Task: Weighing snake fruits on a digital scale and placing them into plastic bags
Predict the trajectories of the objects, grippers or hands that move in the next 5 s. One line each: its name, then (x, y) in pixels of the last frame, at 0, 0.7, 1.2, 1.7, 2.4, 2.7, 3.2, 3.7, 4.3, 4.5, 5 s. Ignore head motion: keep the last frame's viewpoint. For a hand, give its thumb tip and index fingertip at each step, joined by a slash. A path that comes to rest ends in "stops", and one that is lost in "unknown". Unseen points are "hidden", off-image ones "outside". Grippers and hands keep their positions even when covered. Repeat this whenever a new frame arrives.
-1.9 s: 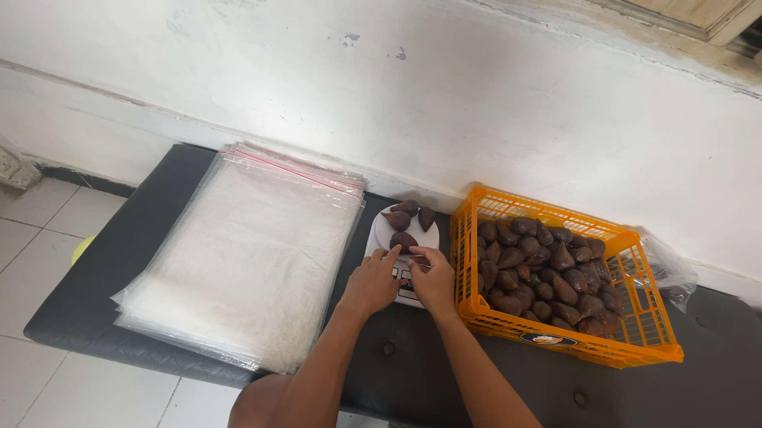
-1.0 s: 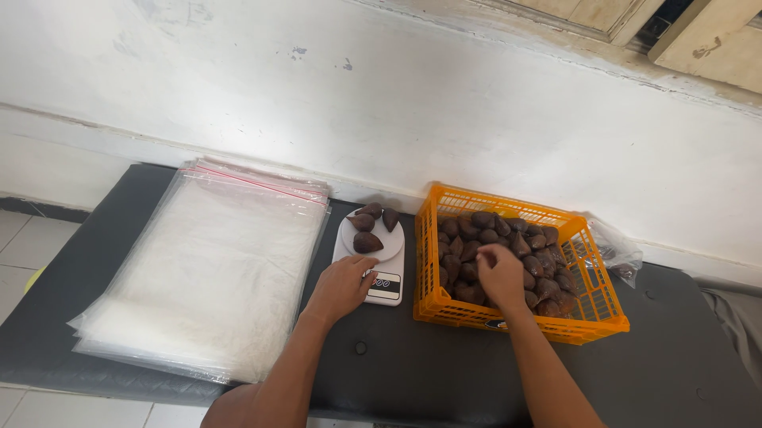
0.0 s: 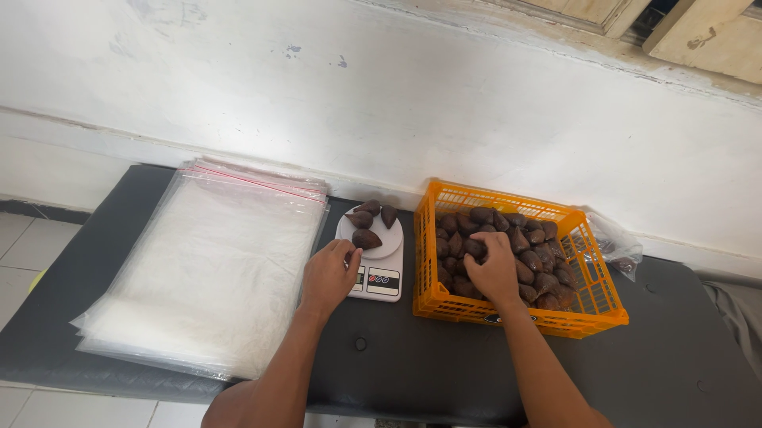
brown snake fruit: (474, 247) (399, 220) (388, 232) stops
clear zip bag with red seal: (210, 266) (210, 266) (210, 266) (210, 266) (210, 266) (210, 266) (227, 267) (237, 268) (257, 270) (319, 271) (503, 422)
left hand: (358, 250)/(354, 259) (328, 252)/(341, 232) (330, 246)/(338, 228) (334, 246)/(338, 229) (349, 238)/(341, 255) (331, 262)/(328, 243) (285, 282)/(280, 279) (275, 272)/(269, 277) (260, 258)/(261, 253) (295, 258)/(323, 247) (406, 373)/(440, 356)
right hand: (468, 257)/(470, 240) (398, 228)/(404, 211) (384, 238)/(394, 224) (385, 236)/(394, 221) (416, 243)/(432, 264) (499, 288)/(507, 271) (517, 298)/(523, 283) (526, 315)/(529, 304) (519, 318)/(516, 311) (523, 319)/(518, 314) (532, 373)/(512, 319)

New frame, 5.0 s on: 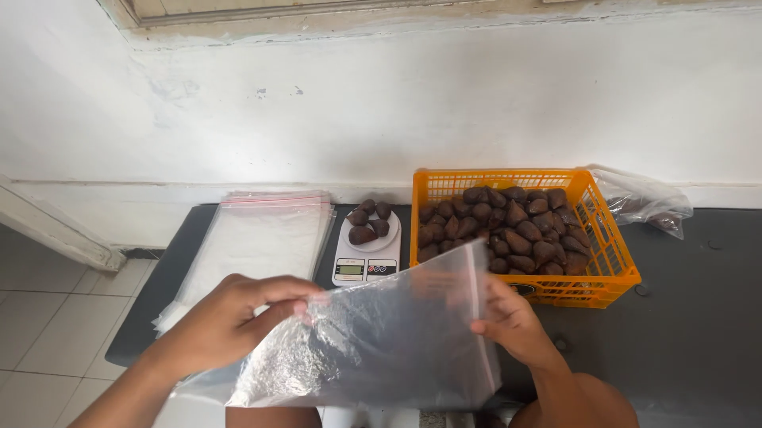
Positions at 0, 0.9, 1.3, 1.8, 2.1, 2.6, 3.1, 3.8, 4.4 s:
clear zip bag with red seal: (363, 339) (391, 342) (381, 340) (387, 341) (387, 348) (387, 308) (405, 267) (433, 290) (437, 290)
left hand: (302, 311)/(329, 296) (408, 313)/(400, 322) (410, 334)/(415, 325) (386, 316)/(379, 287) (363, 308)/(371, 300) (315, 292)/(315, 281) (303, 296)/(290, 269) (343, 292)/(351, 306) (356, 296)/(339, 292)
right hand: (472, 323)/(461, 279) (411, 348)/(426, 349) (413, 334)/(423, 345) (418, 337)/(418, 328) (420, 351)/(413, 333) (477, 294)/(476, 290) (545, 256)/(554, 240) (535, 277)/(543, 295) (523, 308)/(528, 285)

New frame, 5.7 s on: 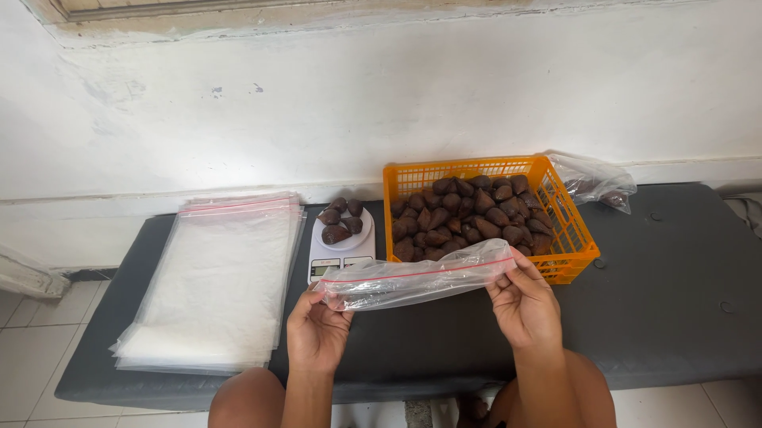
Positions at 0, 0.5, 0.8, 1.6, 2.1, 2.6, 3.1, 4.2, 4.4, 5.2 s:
clear zip bag with red seal: (414, 278) (419, 282) (410, 277) (399, 272) (384, 273) (393, 270) (394, 290) (382, 280) (380, 282) (392, 290)
left hand: (326, 292)/(320, 297) (325, 270)/(325, 271) (335, 282)/(332, 276) (309, 297)/(302, 276) (291, 295)/(286, 283) (304, 295)/(298, 284) (316, 298)/(306, 316) (298, 292)/(288, 285) (303, 297)/(291, 280) (316, 299)/(313, 309)
right hand: (508, 267)/(509, 250) (514, 265)/(529, 272) (488, 283)/(493, 272) (482, 263)/(495, 256) (476, 264)/(489, 253) (484, 268)/(488, 259) (478, 266)/(469, 267) (469, 268)/(471, 260) (461, 277)/(464, 261) (472, 268)/(465, 267)

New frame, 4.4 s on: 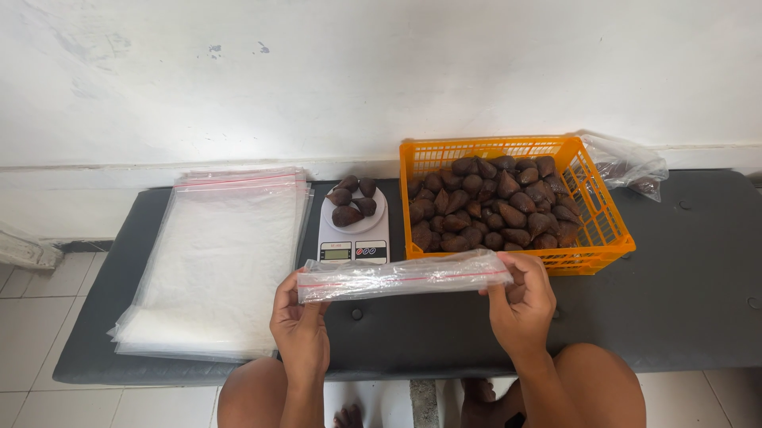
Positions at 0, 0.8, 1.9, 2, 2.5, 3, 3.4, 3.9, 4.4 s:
clear zip bag with red seal: (404, 277) (414, 285) (403, 278) (390, 283) (411, 275) (425, 281) (425, 297) (412, 286) (414, 272)
left hand: (317, 290)/(304, 270) (331, 292)/(328, 302) (305, 284)/(297, 274) (304, 292)/(285, 276) (312, 296)/(304, 276) (329, 297)/(330, 278) (340, 305)/(348, 307) (307, 297)/(310, 316) (320, 289)/(305, 273)
right hand: (494, 275)/(499, 258) (503, 264)/(495, 261) (503, 267)/(509, 260) (484, 282)/(492, 268) (515, 267)/(525, 244) (522, 272)/(525, 252) (514, 273)/(511, 282) (523, 264)/(526, 285) (512, 263)/(525, 254)

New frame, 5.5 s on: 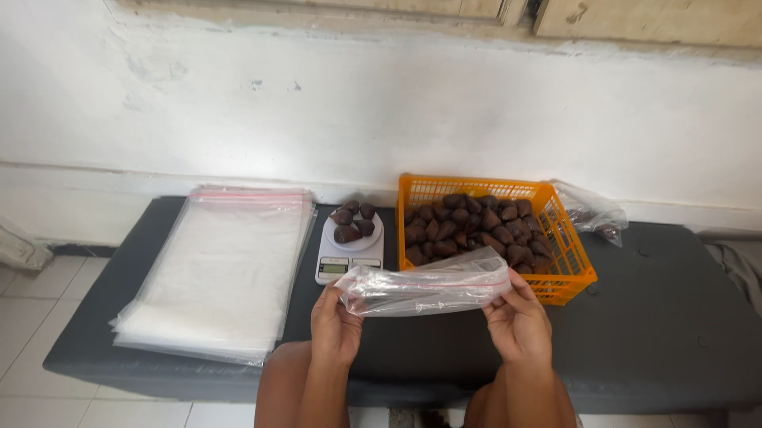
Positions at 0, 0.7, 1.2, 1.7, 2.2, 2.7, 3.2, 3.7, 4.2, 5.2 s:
clear zip bag with red seal: (424, 287) (431, 281) (412, 265) (410, 272) (404, 279) (416, 278) (421, 264) (419, 261) (425, 276) (428, 296)
left hand: (346, 288)/(351, 274) (364, 297)/(355, 290) (332, 298)/(320, 282) (332, 308)/(317, 281) (325, 295)/(312, 280) (336, 291)/(339, 275) (342, 291)/(333, 265) (339, 297)/(330, 271) (342, 290)/(341, 272) (426, 331)/(434, 318)
right hand: (503, 286)/(507, 271) (515, 292)/(503, 275) (500, 281)/(513, 270) (489, 284)/(503, 269) (476, 298)/(481, 276) (499, 288)/(487, 264) (497, 284)/(505, 260) (497, 291)/(507, 267) (505, 284)/(506, 265) (482, 290)/(474, 280)

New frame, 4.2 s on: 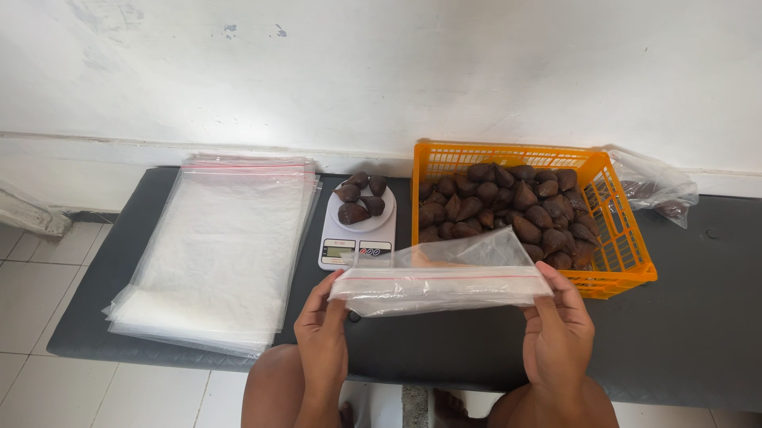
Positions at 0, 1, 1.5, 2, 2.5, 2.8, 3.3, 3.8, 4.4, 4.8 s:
clear zip bag with red seal: (439, 278) (442, 306) (446, 317) (428, 332) (417, 365) (403, 331) (387, 329) (386, 326) (390, 333) (390, 333)
left hand: (341, 294)/(340, 271) (438, 351)/(449, 335) (445, 368)/(448, 333) (412, 351)/(401, 314) (413, 408)/(391, 327) (391, 353)/(382, 343) (400, 330)/(397, 332) (394, 317)/(384, 327) (348, 247)/(345, 244) (347, 249)/(339, 246)
right hand: (539, 290)/(542, 266) (509, 301)/(501, 286) (503, 299)/(495, 284) (495, 304)/(488, 289) (424, 376)/(411, 376) (417, 372)/(407, 301) (401, 341)/(399, 310) (406, 348)/(401, 315) (378, 220)/(382, 208) (379, 206)/(387, 204)

